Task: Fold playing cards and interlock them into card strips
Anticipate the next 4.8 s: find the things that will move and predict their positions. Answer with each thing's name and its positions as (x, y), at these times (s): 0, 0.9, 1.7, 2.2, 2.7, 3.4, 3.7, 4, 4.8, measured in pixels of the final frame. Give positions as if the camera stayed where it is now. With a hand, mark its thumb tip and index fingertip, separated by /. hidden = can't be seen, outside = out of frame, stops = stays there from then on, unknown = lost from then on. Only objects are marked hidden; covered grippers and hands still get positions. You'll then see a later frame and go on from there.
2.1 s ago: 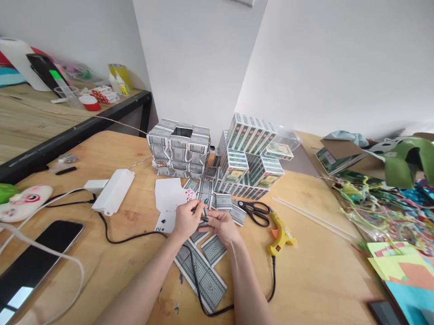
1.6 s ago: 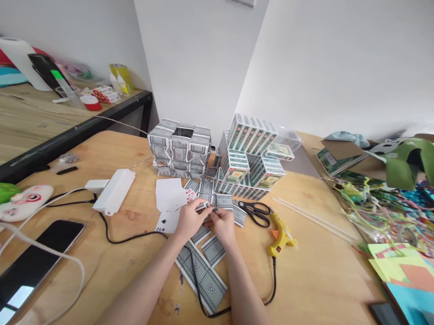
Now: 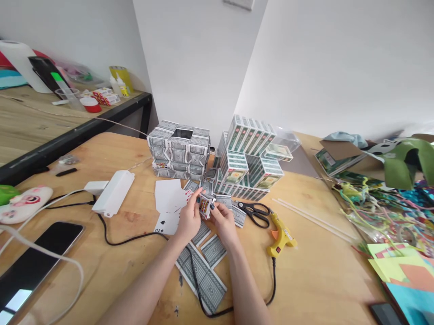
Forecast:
folded playing card with patterned back: (205, 208) (208, 208) (199, 200) (207, 204) (209, 206) stops
folded spade playing card: hidden (213, 208) (215, 207) (224, 202) (218, 205) (214, 206) stops
left hand: (198, 204)/(203, 188) (202, 205)/(210, 196) (193, 198)/(192, 193) (209, 209)/(207, 207) (207, 216)/(208, 218) (205, 219)/(205, 222) stops
right hand: (213, 207)/(210, 209) (216, 205)/(211, 206) (222, 201)/(213, 203) (231, 201)/(224, 198) (220, 203)/(217, 198) (217, 203)/(215, 199) (215, 204)/(213, 199) (214, 206)/(210, 201) (212, 206)/(214, 200)

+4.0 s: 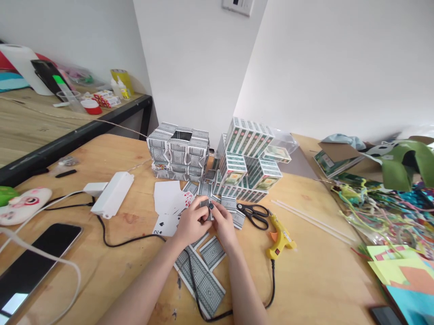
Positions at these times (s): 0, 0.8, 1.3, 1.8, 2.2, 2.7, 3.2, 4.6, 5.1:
left hand: (205, 220)/(204, 224) (206, 219)/(205, 225) (205, 210)/(203, 217) (206, 205)/(206, 200) (212, 212)/(211, 194) (213, 219)/(214, 198) (207, 212)/(210, 194) (204, 214)/(211, 195) (204, 215)/(211, 197)
right hand: (212, 207)/(209, 202) (211, 208)/(213, 201) (217, 206)/(222, 196) (208, 214)/(217, 195) (220, 207)/(222, 195) (221, 213)/(221, 195) (218, 205)/(211, 204) stops

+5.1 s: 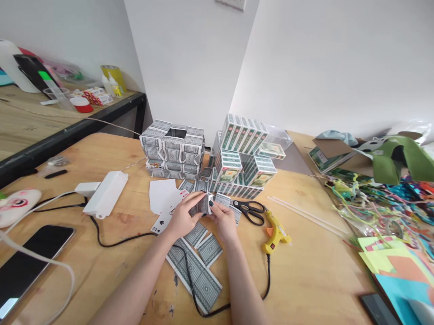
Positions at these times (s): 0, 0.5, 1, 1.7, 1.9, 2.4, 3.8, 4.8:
folded playing card with patterned back: (205, 204) (205, 204) (204, 203) (205, 203) (205, 201) (201, 206) (197, 207) (202, 210)
left hand: (199, 212)/(206, 194) (199, 212)/(206, 195) (201, 211)/(206, 193) (203, 211)/(207, 194) (199, 202)/(201, 193) (195, 200)/(193, 209) (176, 196)/(181, 193) (181, 212)/(183, 197)
right hand: (213, 204)/(208, 201) (212, 203)/(207, 202) (211, 205)/(207, 198) (212, 206)/(208, 200) (212, 203)/(211, 203) (202, 208)/(201, 211) (196, 219)/(189, 209) (206, 207)/(201, 211)

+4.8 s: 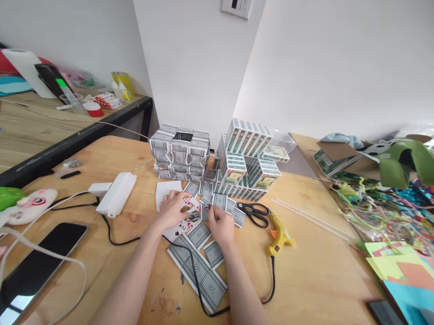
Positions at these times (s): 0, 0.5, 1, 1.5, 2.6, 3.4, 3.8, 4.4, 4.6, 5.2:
folded playing card with patterned back: (206, 211) (206, 211) (207, 212) (208, 211) (219, 211) (217, 207) stops
red face playing card: (189, 205) (189, 206) (190, 205) (191, 205) (193, 195) (198, 202) stops
left hand: (187, 213)/(189, 198) (188, 213)/(188, 198) (185, 212)/(187, 197) (186, 210)/(189, 195) (187, 197)/(189, 188) (194, 201)/(196, 195) stops
right hand: (211, 209)/(207, 212) (220, 207)/(220, 199) (200, 219)/(206, 202) (201, 217)/(204, 201) (225, 203)/(224, 204) (221, 204)/(224, 198) (226, 202)/(224, 198) (216, 206)/(223, 196) stops

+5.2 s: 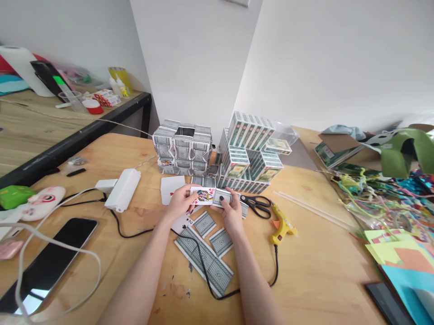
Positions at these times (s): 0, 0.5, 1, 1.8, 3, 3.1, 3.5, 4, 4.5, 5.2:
folded playing card with patterned back: (222, 199) (216, 203) (215, 204) (213, 208) (203, 198) (201, 199) (198, 197) (196, 194) (197, 194) (193, 198)
red face playing card: (203, 195) (200, 199) (201, 199) (201, 204) (209, 190) (209, 191) (208, 193) (205, 190) (205, 191) (203, 198)
right hand: (222, 199)/(227, 188) (207, 212)/(214, 194) (208, 212)/(214, 195) (206, 216)/(211, 199) (225, 201)/(234, 192) (229, 200)/(233, 194) (229, 198)/(239, 190) (229, 199)/(233, 199) (228, 199)/(232, 200) (216, 202)/(226, 189)

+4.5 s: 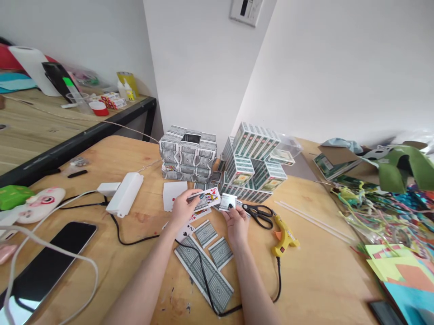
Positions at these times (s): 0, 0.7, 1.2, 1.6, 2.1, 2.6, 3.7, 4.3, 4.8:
folded playing card with patterned back: (200, 201) (196, 205) (196, 205) (195, 207) (201, 208) (204, 210) (201, 204) (199, 199) (207, 205)
red face playing card: (208, 198) (207, 206) (205, 206) (205, 208) (209, 209) (210, 211) (209, 208) (207, 203) (213, 208)
square of interlocked folded cards: (229, 202) (224, 208) (222, 209) (222, 211) (222, 211) (220, 212) (218, 213) (215, 207) (220, 211)
left hand: (199, 197)/(202, 192) (196, 196)/(202, 195) (199, 198)/(205, 197) (199, 198)/(205, 198) (201, 198)/(208, 196) (204, 201)/(210, 198) (197, 206)/(201, 204) (191, 191)/(196, 184) (203, 200)/(199, 207)
right hand: (232, 207)/(236, 208) (220, 211)/(229, 197) (219, 211)/(224, 199) (219, 212)/(223, 204) (219, 214)/(223, 206) (217, 215)/(221, 206) (216, 216)/(225, 199) (220, 211)/(223, 199) (218, 211)/(222, 203)

